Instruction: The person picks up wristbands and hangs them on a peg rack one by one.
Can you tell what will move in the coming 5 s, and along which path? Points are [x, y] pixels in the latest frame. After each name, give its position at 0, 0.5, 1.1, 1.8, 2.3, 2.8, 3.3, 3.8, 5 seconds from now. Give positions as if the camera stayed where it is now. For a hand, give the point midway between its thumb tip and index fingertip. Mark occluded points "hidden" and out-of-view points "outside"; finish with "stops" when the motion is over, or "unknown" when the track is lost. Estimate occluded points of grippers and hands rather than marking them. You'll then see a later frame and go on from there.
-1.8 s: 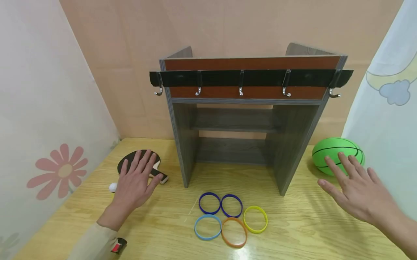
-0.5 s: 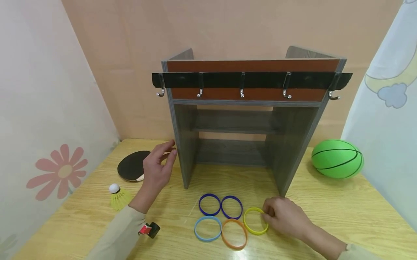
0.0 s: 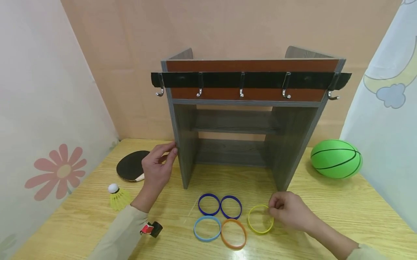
yellow wristband: [261, 219] [257, 180] [224, 147] [174, 112] [172, 103] [169, 107] [165, 108] stops
right hand: [275, 214] [276, 185] [243, 155] [192, 123] [185, 113] [184, 118] [203, 136] [223, 164] [240, 207]

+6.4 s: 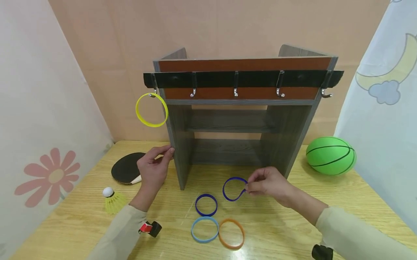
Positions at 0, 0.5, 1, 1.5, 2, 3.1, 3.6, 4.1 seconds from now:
dark blue wristband: [235, 188] [221, 172] [202, 153] [195, 114] [194, 105] [194, 109] stops
right hand: [251, 191] [241, 175] [223, 155] [217, 124] [214, 111] [225, 150] [236, 184] [244, 214]

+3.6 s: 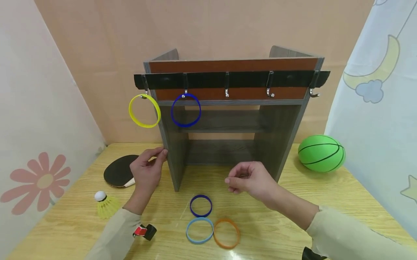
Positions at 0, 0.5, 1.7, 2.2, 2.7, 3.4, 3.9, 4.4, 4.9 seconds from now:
orange wristband: [227, 234] [227, 234] [230, 230] [232, 231] [236, 203] [233, 151] [234, 123] [235, 107] [232, 108]
right hand: [229, 184] [238, 213] [238, 224] [243, 226] [254, 206] [254, 163] [254, 138] [253, 123] [249, 123]

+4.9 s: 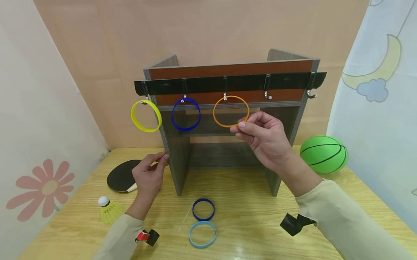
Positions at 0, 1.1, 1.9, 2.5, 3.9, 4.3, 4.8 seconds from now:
light blue wristband: [203, 235] [203, 235] [203, 235] [203, 234] [226, 227] [234, 211] [241, 184]
right hand: [247, 125] [226, 204] [223, 225] [219, 228] [241, 223] [255, 208] [265, 189]

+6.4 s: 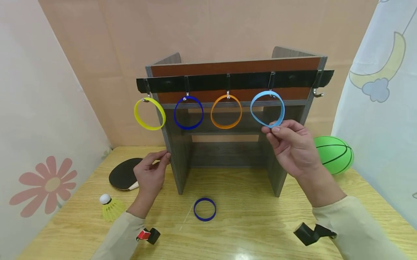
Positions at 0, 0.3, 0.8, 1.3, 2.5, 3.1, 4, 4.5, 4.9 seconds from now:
dark blue wristband: [205, 209] [205, 209] [205, 209] [205, 209] [205, 210] [206, 211] [209, 217] [220, 204] [241, 195]
right hand: [281, 128] [281, 125] [276, 128] [257, 150] [216, 206] [217, 210] [221, 212] [238, 207] [262, 197]

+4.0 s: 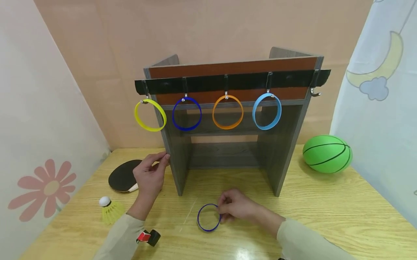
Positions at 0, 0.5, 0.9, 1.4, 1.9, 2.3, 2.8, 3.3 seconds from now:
dark blue wristband: [209, 217] [220, 204] [240, 195] [270, 163] [301, 120] [313, 106] [311, 107] [310, 109]
right hand: [221, 213] [238, 207] [262, 196] [293, 168] [314, 138] [324, 126] [320, 125] [317, 128]

